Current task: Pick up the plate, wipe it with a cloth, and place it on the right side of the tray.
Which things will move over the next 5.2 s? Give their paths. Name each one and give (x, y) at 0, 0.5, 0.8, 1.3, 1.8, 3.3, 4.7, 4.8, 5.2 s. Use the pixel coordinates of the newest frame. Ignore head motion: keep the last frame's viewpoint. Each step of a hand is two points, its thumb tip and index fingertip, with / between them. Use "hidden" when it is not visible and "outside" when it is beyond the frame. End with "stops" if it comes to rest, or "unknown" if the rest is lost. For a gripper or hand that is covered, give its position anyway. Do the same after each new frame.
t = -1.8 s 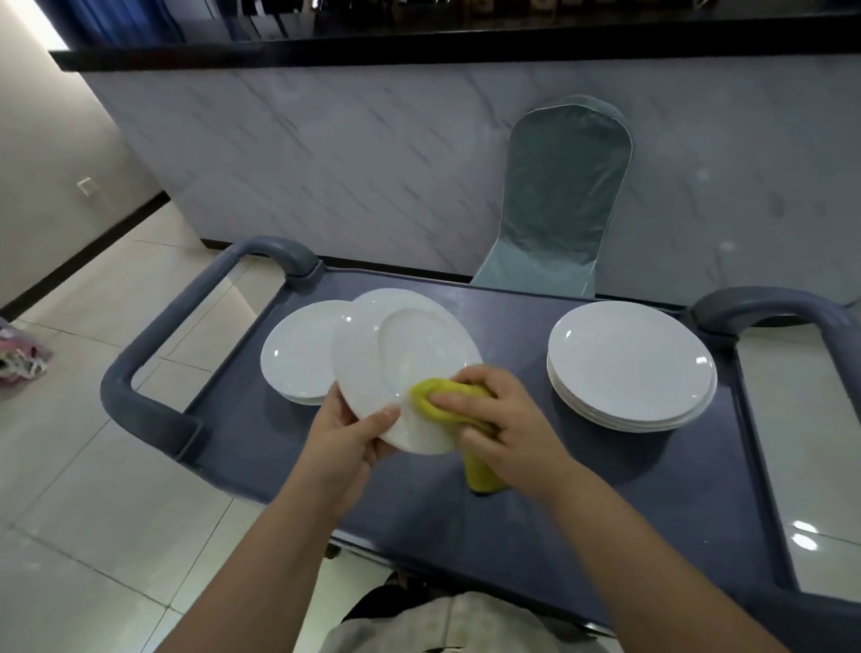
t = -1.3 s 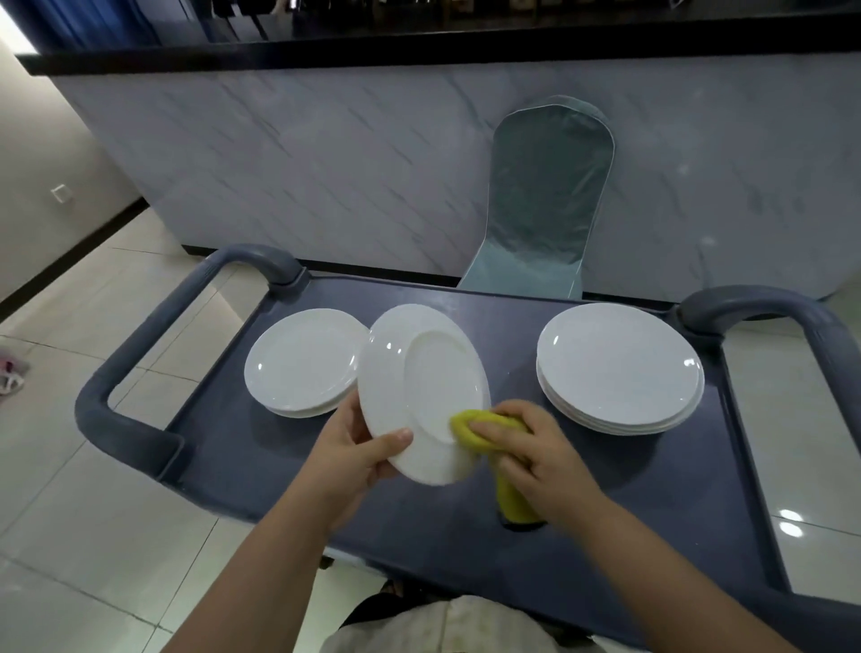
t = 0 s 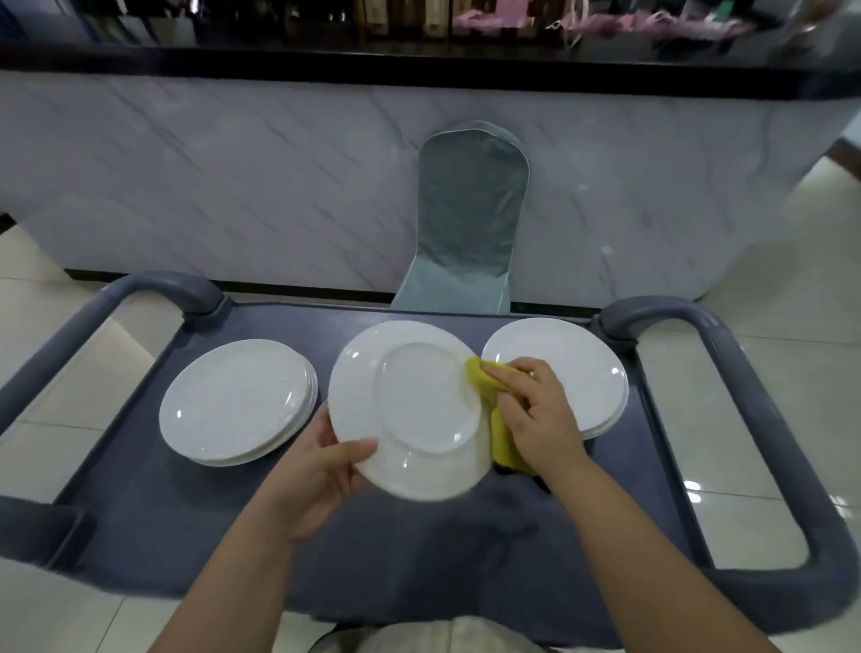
white plate: (412, 409) (469, 394) (497, 361) (554, 336) (546, 375) (563, 378) stops
white plate: (235, 399) (235, 399) (235, 399) (235, 399) (235, 399) (133, 355) (235, 395) (247, 396) (269, 397)
yellow cloth with black trim: (498, 408) (528, 374) (557, 454) (643, 443) (600, 484) (284, 412) (327, 399) (311, 346) (361, 365)
left hand: (382, 445)/(375, 389) (437, 427)/(438, 369) (473, 374)/(472, 334) (504, 388)/(545, 369) (517, 433)/(525, 420) (117, 310)/(93, 324) (187, 454)/(212, 388) (209, 450)/(233, 387) (228, 456)/(251, 387)
right hand: (503, 389)/(486, 364) (531, 381)/(517, 352) (563, 442)/(546, 415) (653, 428)/(642, 400) (606, 455)/(597, 432) (287, 394)/(276, 376) (334, 416)/(319, 385) (312, 369)/(306, 333) (359, 393)/(354, 352)

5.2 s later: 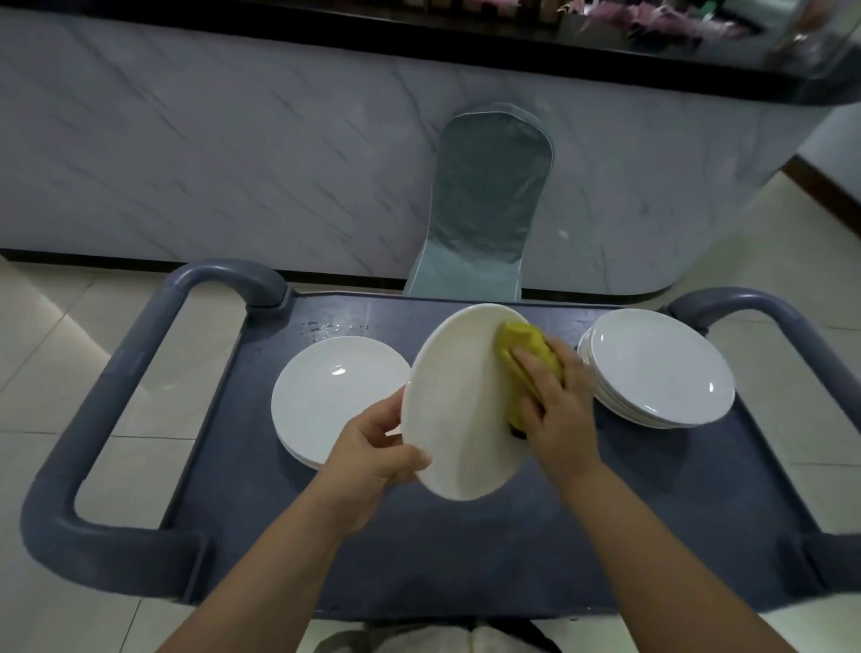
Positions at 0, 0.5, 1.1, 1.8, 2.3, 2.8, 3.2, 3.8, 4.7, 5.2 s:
white plate: (468, 401) (426, 406) (431, 386) (437, 414) (448, 419) (456, 395) (511, 428) (646, 381) (716, 367) (745, 421)
yellow cloth with black trim: (525, 362) (568, 371) (515, 414) (529, 412) (526, 456) (522, 447) (572, 410) (670, 420) (720, 414) (736, 374)
left hand: (428, 465)/(437, 391) (395, 343)/(416, 350) (367, 322)/(373, 332) (396, 324)/(403, 345) (385, 344)/(393, 362) (349, 363)/(371, 381) (499, 358)/(490, 362) (582, 306)/(562, 315) (604, 322)/(582, 349) (652, 338)/(639, 357)
right hand: (522, 391)/(517, 349) (563, 369)/(582, 319) (475, 381)/(499, 351) (495, 379)/(516, 343) (495, 419)/(517, 387) (509, 405)/(527, 381) (534, 384)/(553, 363) (633, 382)/(657, 356) (700, 364)/(696, 343) (707, 358)/(714, 322)

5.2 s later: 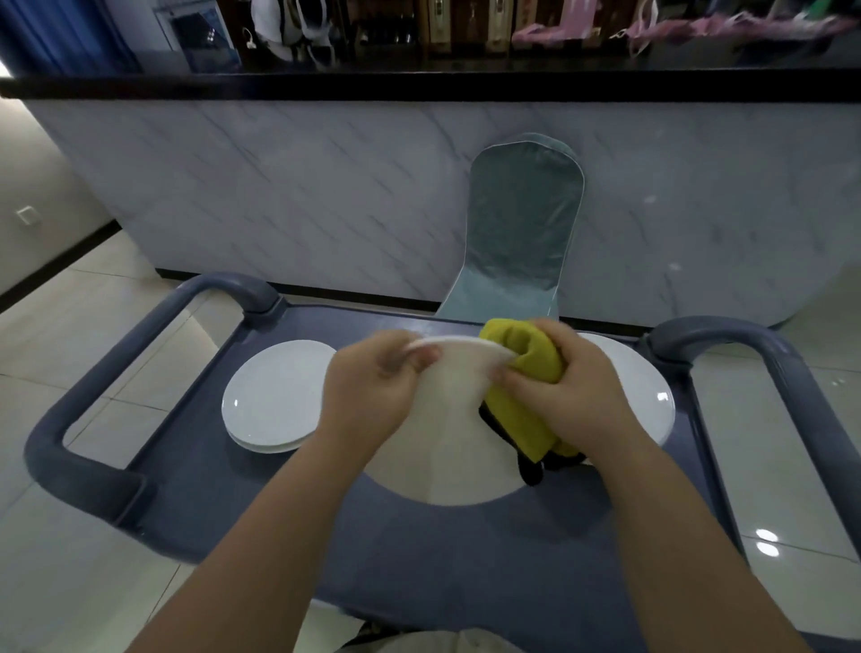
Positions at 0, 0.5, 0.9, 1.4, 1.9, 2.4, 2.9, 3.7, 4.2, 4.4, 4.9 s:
white plate: (448, 421) (420, 425) (420, 399) (400, 403) (394, 393) (405, 389) (415, 388) (397, 380) (379, 327) (387, 344) (366, 365)
yellow cloth with black trim: (523, 386) (494, 392) (500, 430) (462, 426) (433, 393) (448, 416) (494, 389) (396, 331) (398, 394) (504, 403) (371, 328)
left hand: (427, 342)/(426, 361) (424, 352)/(411, 356) (338, 383)/(360, 392) (377, 400)/(392, 389) (383, 425)/(382, 386) (390, 427)/(379, 391) (391, 429)/(390, 388) (392, 417)/(377, 375) (371, 368)/(365, 342) (370, 393)/(372, 350) (366, 405)/(362, 357)
right hand: (491, 367)/(506, 332) (457, 376)/(461, 349) (480, 379)/(496, 367) (447, 429)/(451, 395) (414, 410)/(424, 361) (447, 447)/(433, 402) (488, 405)/(476, 360) (399, 349)/(380, 312) (400, 429)/(387, 392) (499, 401)/(489, 367) (387, 353)/(350, 320)

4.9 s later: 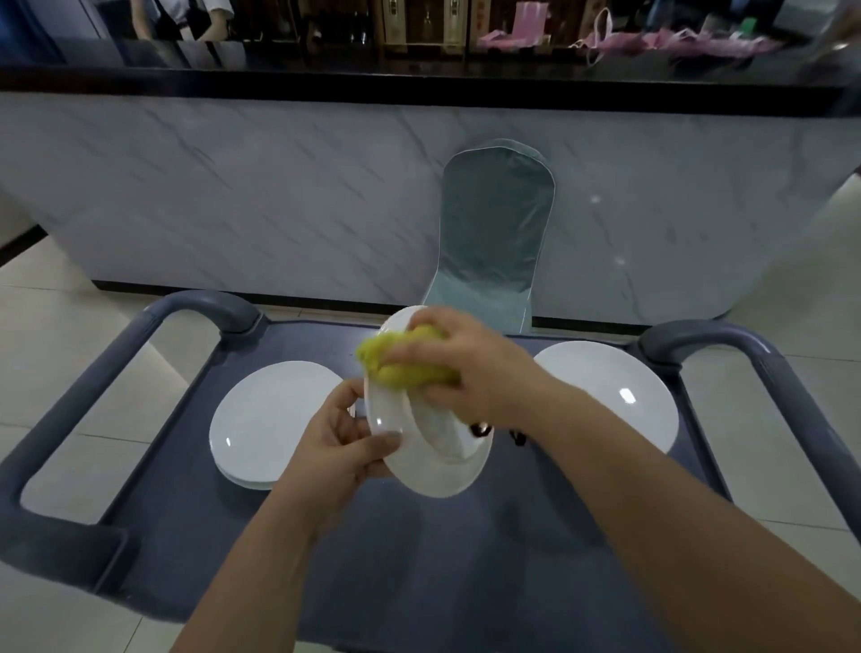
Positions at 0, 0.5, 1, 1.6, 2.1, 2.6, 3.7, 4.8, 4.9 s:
white plate: (428, 408) (444, 351) (499, 355) (544, 367) (609, 370) (592, 395) (569, 400) stops
yellow cloth with black trim: (402, 357) (442, 407) (505, 372) (624, 485) (705, 494) (587, 449) (323, 465) stops
left hand: (401, 440)/(392, 388) (422, 380)/(414, 351) (467, 390)/(467, 345) (512, 375)/(512, 348) (562, 408)/(612, 398) (544, 422)/(555, 405) (235, 452)/(211, 472) (223, 459)/(215, 456) (220, 462)/(207, 458)
right hand: (421, 383)/(379, 350) (440, 442)/(426, 397) (501, 411)/(489, 364) (611, 500)/(613, 457) (695, 490)/(715, 451) (576, 450)/(589, 412) (315, 465)/(307, 436) (322, 465)/(309, 435) (323, 466)/(312, 435)

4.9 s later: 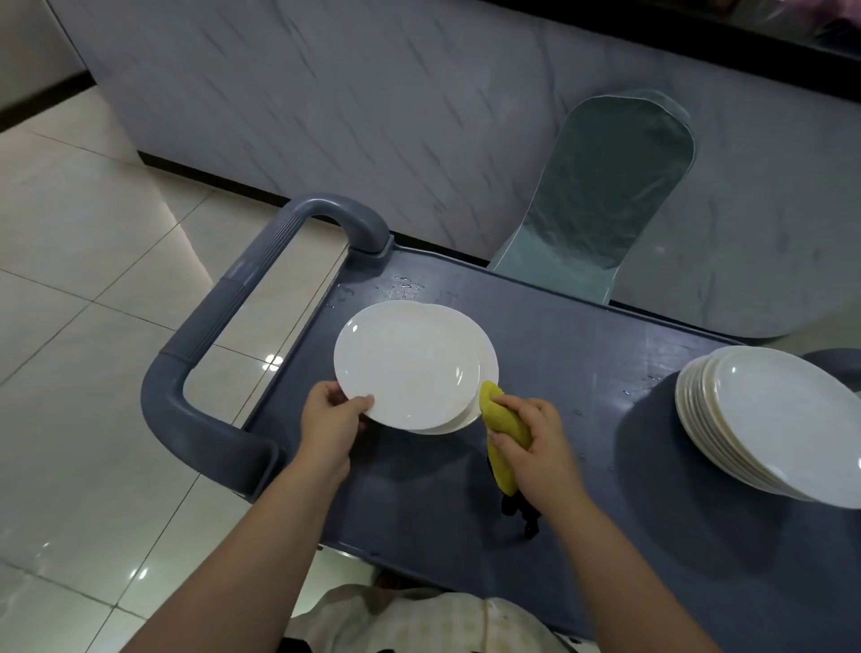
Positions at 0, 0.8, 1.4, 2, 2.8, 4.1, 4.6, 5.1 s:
white plate: (408, 365) (401, 338) (474, 383) (522, 347) (587, 430) (694, 341) (645, 318) (651, 319)
yellow cloth with black trim: (503, 432) (537, 395) (507, 336) (493, 428) (605, 376) (666, 371) (646, 383) (641, 339)
left hand: (367, 397)/(354, 390) (341, 367)/(352, 330) (430, 435)/(436, 356) (454, 416)/(465, 329) (501, 347)/(499, 364) (562, 296)/(565, 307) (487, 303)/(487, 310) (525, 275)/(514, 304)
right hand: (490, 429)/(492, 396) (528, 372)/(543, 346) (491, 350)/(496, 315) (489, 463)/(480, 411) (589, 363)/(599, 303) (618, 358)/(658, 311) (614, 363)/(657, 331) (607, 328)/(654, 283)

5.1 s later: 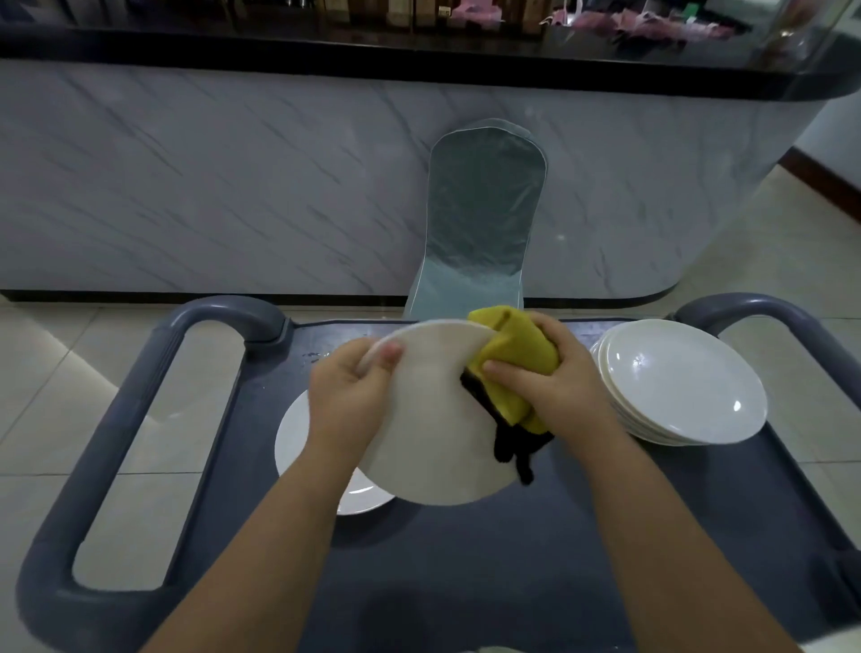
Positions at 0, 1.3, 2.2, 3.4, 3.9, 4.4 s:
white plate: (439, 412) (458, 420) (429, 346) (461, 428) (456, 405) (480, 440)
yellow cloth with black trim: (511, 370) (502, 361) (527, 370) (459, 425) (533, 427) (535, 360)
left hand: (396, 342)/(397, 370) (471, 338)/(444, 340) (358, 284)/(361, 322) (439, 452)/(426, 408) (435, 448)/(418, 402) (452, 469)/(440, 424)
right hand: (481, 370)/(506, 318) (471, 375)/(478, 315) (496, 355)/(530, 306) (454, 455)/(441, 401) (522, 439)/(519, 397) (517, 365)/(520, 327)

